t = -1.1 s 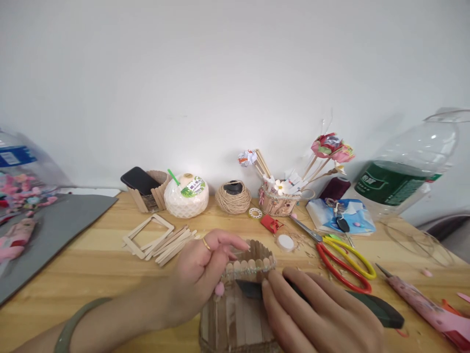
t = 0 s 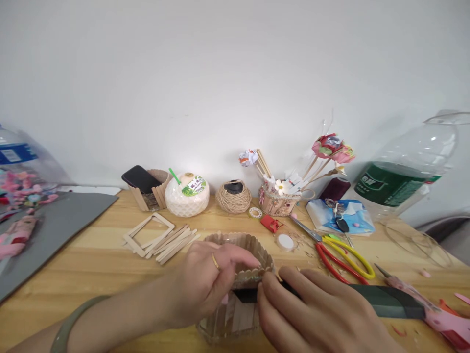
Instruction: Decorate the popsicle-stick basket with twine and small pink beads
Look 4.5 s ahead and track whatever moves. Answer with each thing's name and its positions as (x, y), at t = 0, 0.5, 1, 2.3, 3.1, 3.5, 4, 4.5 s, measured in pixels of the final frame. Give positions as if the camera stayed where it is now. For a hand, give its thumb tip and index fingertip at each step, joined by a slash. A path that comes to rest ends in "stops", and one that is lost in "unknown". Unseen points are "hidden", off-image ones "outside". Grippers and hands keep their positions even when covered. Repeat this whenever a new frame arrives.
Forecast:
popsicle-stick basket: (236, 299) (236, 305) (237, 300) (254, 231) (250, 236) (252, 246) (251, 250) (248, 251)
dark green utility knife: (342, 297) (334, 292) (322, 295) (318, 308) (355, 292) (346, 279) (349, 274) (349, 274)
left hand: (233, 260)/(259, 266) (229, 243)/(246, 251) (227, 242)/(245, 245) (273, 250)/(273, 250) (237, 251)/(241, 247) (235, 246)/(237, 240) (237, 248)/(240, 227) (246, 245)/(245, 232)
right hand: (276, 303)/(259, 301) (274, 304)/(256, 293) (289, 294)/(265, 290) (279, 263)/(287, 276) (306, 234)/(309, 242) (304, 231)/(306, 238) (263, 255)/(266, 213) (248, 263)/(247, 217)

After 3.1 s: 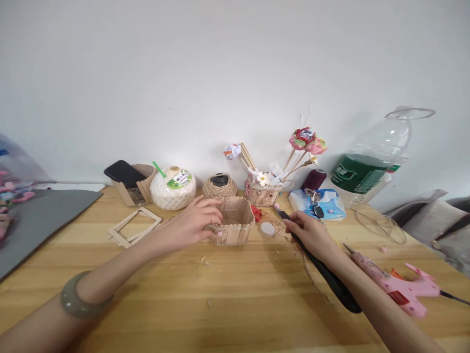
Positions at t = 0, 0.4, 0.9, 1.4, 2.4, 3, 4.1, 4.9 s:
popsicle-stick basket: (232, 222) (233, 230) (231, 233) (229, 235) (230, 236) (231, 227) (229, 215) (228, 210)
dark green utility knife: (322, 265) (317, 256) (319, 251) stops
left hand: (220, 236)/(223, 232) (217, 231)/(219, 226) (219, 233)/(222, 214) (226, 229)/(227, 218) (227, 231)/(229, 226) (220, 229)/(225, 207) (223, 235)/(224, 189) (224, 222)/(218, 187)
right hand: (284, 218)/(287, 226) (284, 218)/(286, 224) (241, 236)/(245, 200) (228, 245)/(228, 204) (227, 249)/(226, 202) (249, 222)/(243, 202) (275, 209)/(270, 227) (215, 237)/(218, 244)

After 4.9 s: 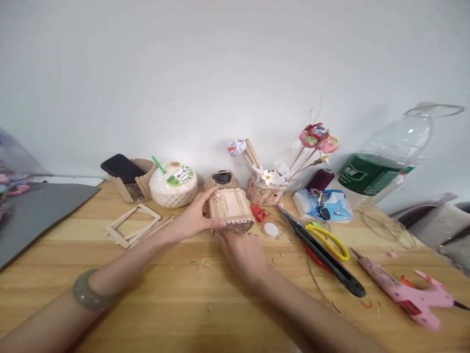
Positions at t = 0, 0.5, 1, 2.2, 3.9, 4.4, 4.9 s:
popsicle-stick basket: (231, 210) (232, 209) (233, 212) (265, 244) (269, 229) (273, 234) (272, 234)
pink hot glue gun: (404, 295) (404, 295) (404, 295) hidden (339, 235) (345, 239) (342, 234)
left hand: (228, 223)/(221, 185) (227, 221)/(222, 185) (229, 232)/(220, 185) (251, 270)/(252, 212) (262, 262)/(253, 201) (263, 270)/(256, 206) (264, 268)/(258, 206)
right hand: (217, 238)/(220, 245) (228, 220)/(220, 235) (245, 238)/(243, 250) unknown

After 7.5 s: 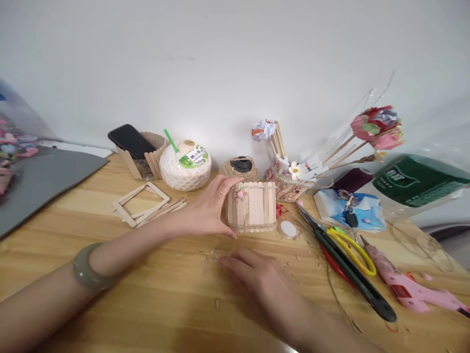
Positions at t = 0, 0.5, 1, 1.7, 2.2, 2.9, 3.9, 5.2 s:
popsicle-stick basket: (251, 207) (249, 207) (254, 213) (257, 221) (256, 222) (255, 220) (258, 217) (254, 212)
short twine snippet: hidden hidden (282, 233) (275, 225) (261, 218) (260, 219) (257, 214) (254, 209)
left hand: (238, 238)/(244, 180) (234, 237)/(245, 181) (242, 246)/(244, 184) (243, 251)/(245, 192) (242, 250)/(246, 192) (242, 249)/(246, 191) (244, 250)/(245, 190) (245, 250)/(243, 188)
right hand: (237, 271)/(220, 267) (219, 262)/(217, 263) (285, 235)/(282, 236) (284, 229)/(278, 232) (271, 220)/(267, 223) (269, 222)/(264, 223) (266, 266)/(253, 266) (283, 269)/(281, 278)

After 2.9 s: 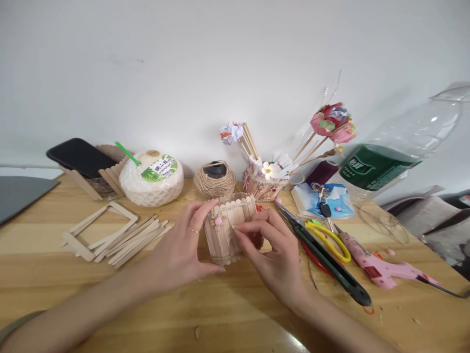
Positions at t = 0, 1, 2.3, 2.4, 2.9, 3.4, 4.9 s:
popsicle-stick basket: (231, 228) (233, 225) (228, 221) (229, 223) (231, 226) (231, 224) (226, 220)
short twine snippet: (232, 228) (232, 221) (228, 217) (228, 219) (230, 221) (229, 220) (226, 216)
right hand: (242, 230)/(237, 233) (240, 282)/(226, 285) (260, 280)/(258, 291) (264, 271)/(266, 281) (266, 268)/(259, 270) (266, 269)/(261, 274) (199, 288)/(197, 297)

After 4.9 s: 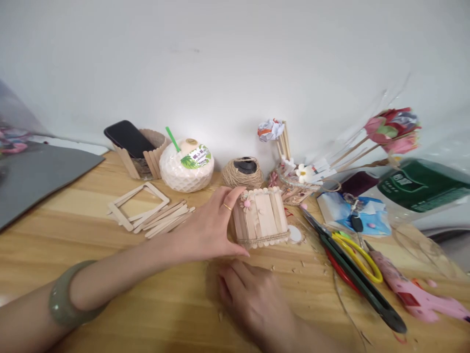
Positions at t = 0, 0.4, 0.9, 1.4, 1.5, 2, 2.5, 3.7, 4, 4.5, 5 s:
right hand: (227, 277)/(222, 284) (258, 282)/(255, 294) (225, 286)/(221, 292) (249, 277)/(240, 276) (258, 274)/(249, 271) (251, 276)/(245, 281) (288, 251)/(281, 257) (277, 210)/(271, 216) (274, 211)/(265, 215) (287, 217)/(273, 215) (279, 220)/(269, 217)

